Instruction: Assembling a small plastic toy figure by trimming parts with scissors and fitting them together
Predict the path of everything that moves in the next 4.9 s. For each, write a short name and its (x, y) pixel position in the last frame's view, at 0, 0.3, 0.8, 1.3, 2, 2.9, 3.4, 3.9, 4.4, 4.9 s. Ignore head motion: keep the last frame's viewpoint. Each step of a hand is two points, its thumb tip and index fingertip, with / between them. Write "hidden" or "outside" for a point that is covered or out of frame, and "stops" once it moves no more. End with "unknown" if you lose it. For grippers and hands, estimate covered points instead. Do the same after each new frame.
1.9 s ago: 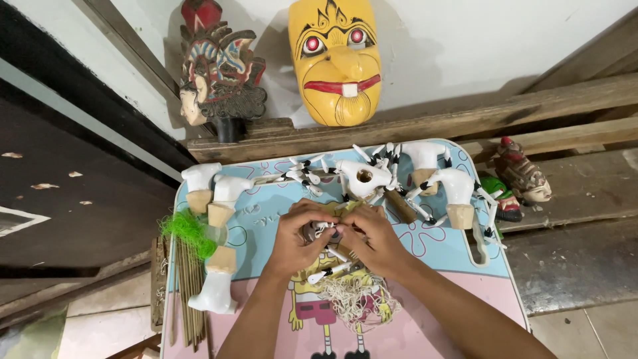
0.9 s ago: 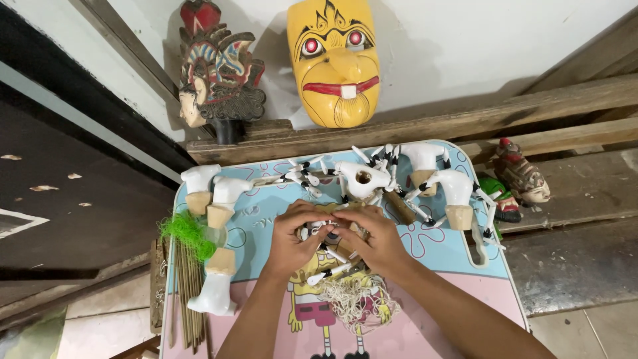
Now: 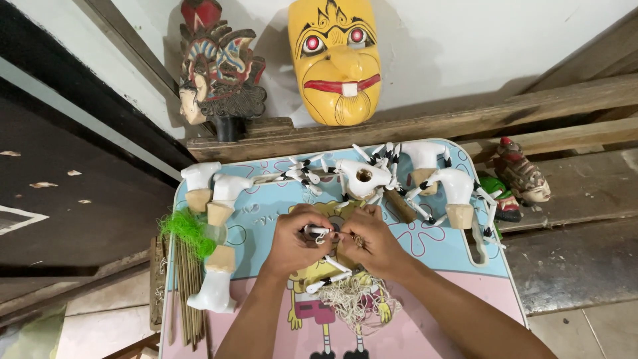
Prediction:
short piece of cream string: (332, 233) (335, 233) (334, 230) (335, 227) (328, 228) (336, 226) (332, 235) (333, 227) (335, 220) (329, 219)
left hand: (333, 234)/(330, 230) (330, 236)/(328, 232) (324, 232)/(322, 230) (323, 232)/(321, 228) (332, 230)/(329, 224) (332, 228)/(328, 223) (333, 237)/(328, 231) (328, 227)/(324, 221) (314, 215)/(333, 219) (317, 227)/(327, 221)
right hand: (341, 237)/(348, 245) (341, 236)/(347, 245) (344, 232)/(351, 241) (350, 227)/(357, 240) (353, 224)/(345, 198) (337, 235)/(334, 222) (334, 239)/(341, 246) (342, 233)/(344, 237) (345, 223)/(337, 218) (339, 219)/(335, 214)

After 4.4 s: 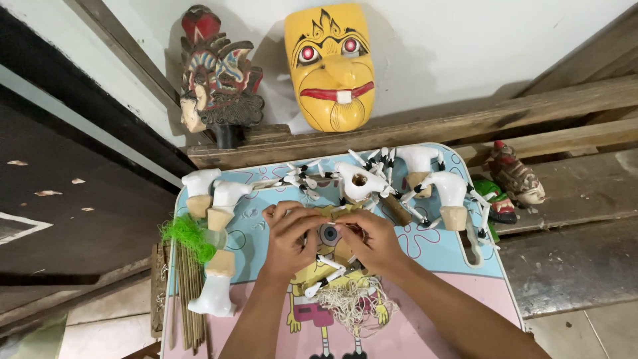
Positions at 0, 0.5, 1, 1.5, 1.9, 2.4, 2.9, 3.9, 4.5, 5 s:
black-handled scissors: hidden hidden hidden (362, 263) (362, 263) (362, 263) (377, 256) (380, 240) (356, 249) (352, 243)
left hand: (311, 219)/(329, 222) (314, 231)/(324, 224) (326, 219)/(327, 224) (325, 218)/(325, 223) (325, 217)/(323, 223) (326, 220)/(322, 224) (325, 217)/(323, 222) stops
right hand: (341, 226)/(334, 222) (336, 223)/(331, 218) (338, 220)/(334, 216) (344, 217)/(338, 214) (350, 218)/(344, 216) (378, 249)/(382, 248) (398, 260)/(390, 252) (398, 249)/(384, 248) (368, 267)/(352, 264) (358, 258)/(354, 264)

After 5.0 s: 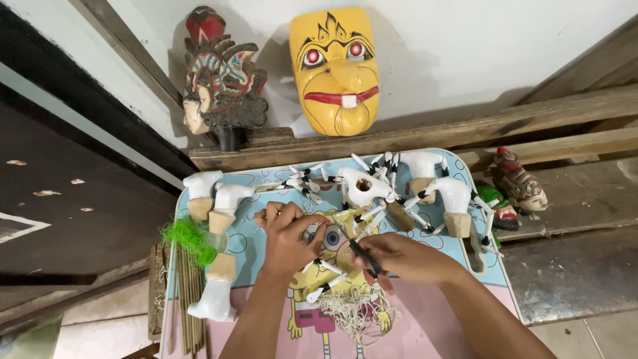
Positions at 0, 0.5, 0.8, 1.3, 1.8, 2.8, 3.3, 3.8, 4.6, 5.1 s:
right hand: (362, 263)/(357, 269) (359, 258)/(356, 267) (352, 252)/(353, 265) (347, 252)/(350, 261) (346, 253)/(349, 261) (346, 251)/(349, 260) (345, 252)/(351, 261) (349, 251)/(352, 261) (347, 253)/(344, 263) (349, 247)/(345, 259)

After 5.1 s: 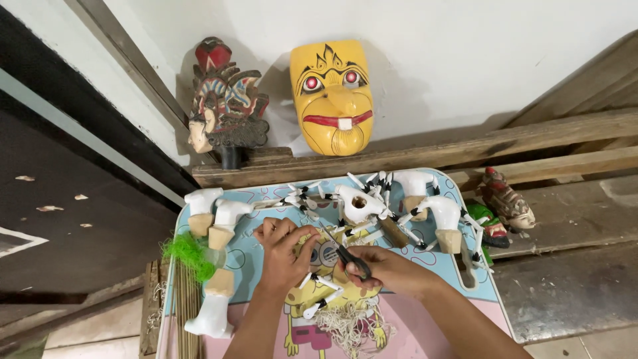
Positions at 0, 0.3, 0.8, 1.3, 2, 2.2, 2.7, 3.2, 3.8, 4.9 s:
right hand: (344, 262)/(340, 274) (343, 266)/(340, 274) (349, 267)/(339, 277) (341, 274)/(337, 277) (338, 277)/(336, 274) (339, 276)/(337, 276) (341, 274)/(340, 275) (343, 270)/(346, 277) (339, 274)/(338, 276) (361, 275)/(367, 264)

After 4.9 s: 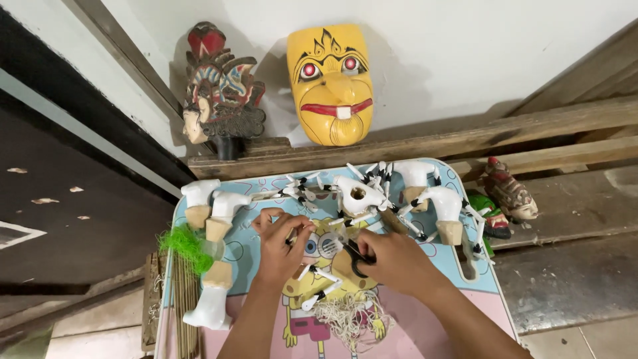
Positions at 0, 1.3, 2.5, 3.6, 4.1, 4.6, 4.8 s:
black-handled scissors: (353, 253) (361, 270) (361, 270) (361, 270) hidden hidden hidden
left hand: (312, 226)/(312, 226) (325, 231)/(324, 234) (308, 232)/(313, 209) (317, 225)/(320, 230) (320, 231)/(321, 240) (315, 227)/(320, 228) (315, 229)/(324, 242)
right hand: (360, 267)/(366, 256) (343, 243)/(338, 226) (350, 228)/(347, 226) (355, 229)/(353, 224) (332, 243)/(326, 229) (336, 243)/(334, 239) (338, 242)/(337, 237)

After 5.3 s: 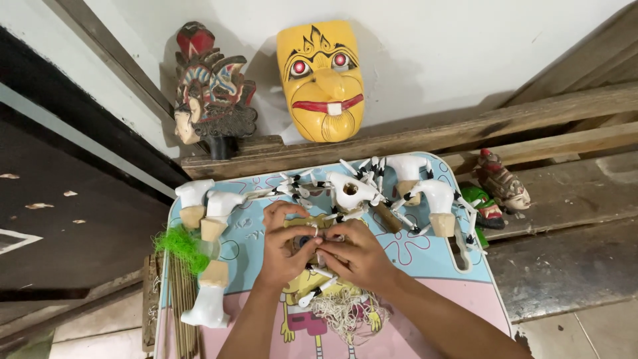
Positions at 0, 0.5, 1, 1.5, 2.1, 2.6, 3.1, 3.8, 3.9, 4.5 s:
short piece of cream string: (317, 234) (321, 234) (326, 237) (328, 232) stops
right hand: (321, 249)/(319, 246) (323, 243)/(323, 239) (332, 239)/(330, 233) (328, 238)/(329, 233) (329, 236)/(326, 232) (335, 233)/(331, 231) (334, 234)/(332, 234) (334, 231)/(330, 227) (334, 232)/(330, 227) (329, 235)/(328, 233)

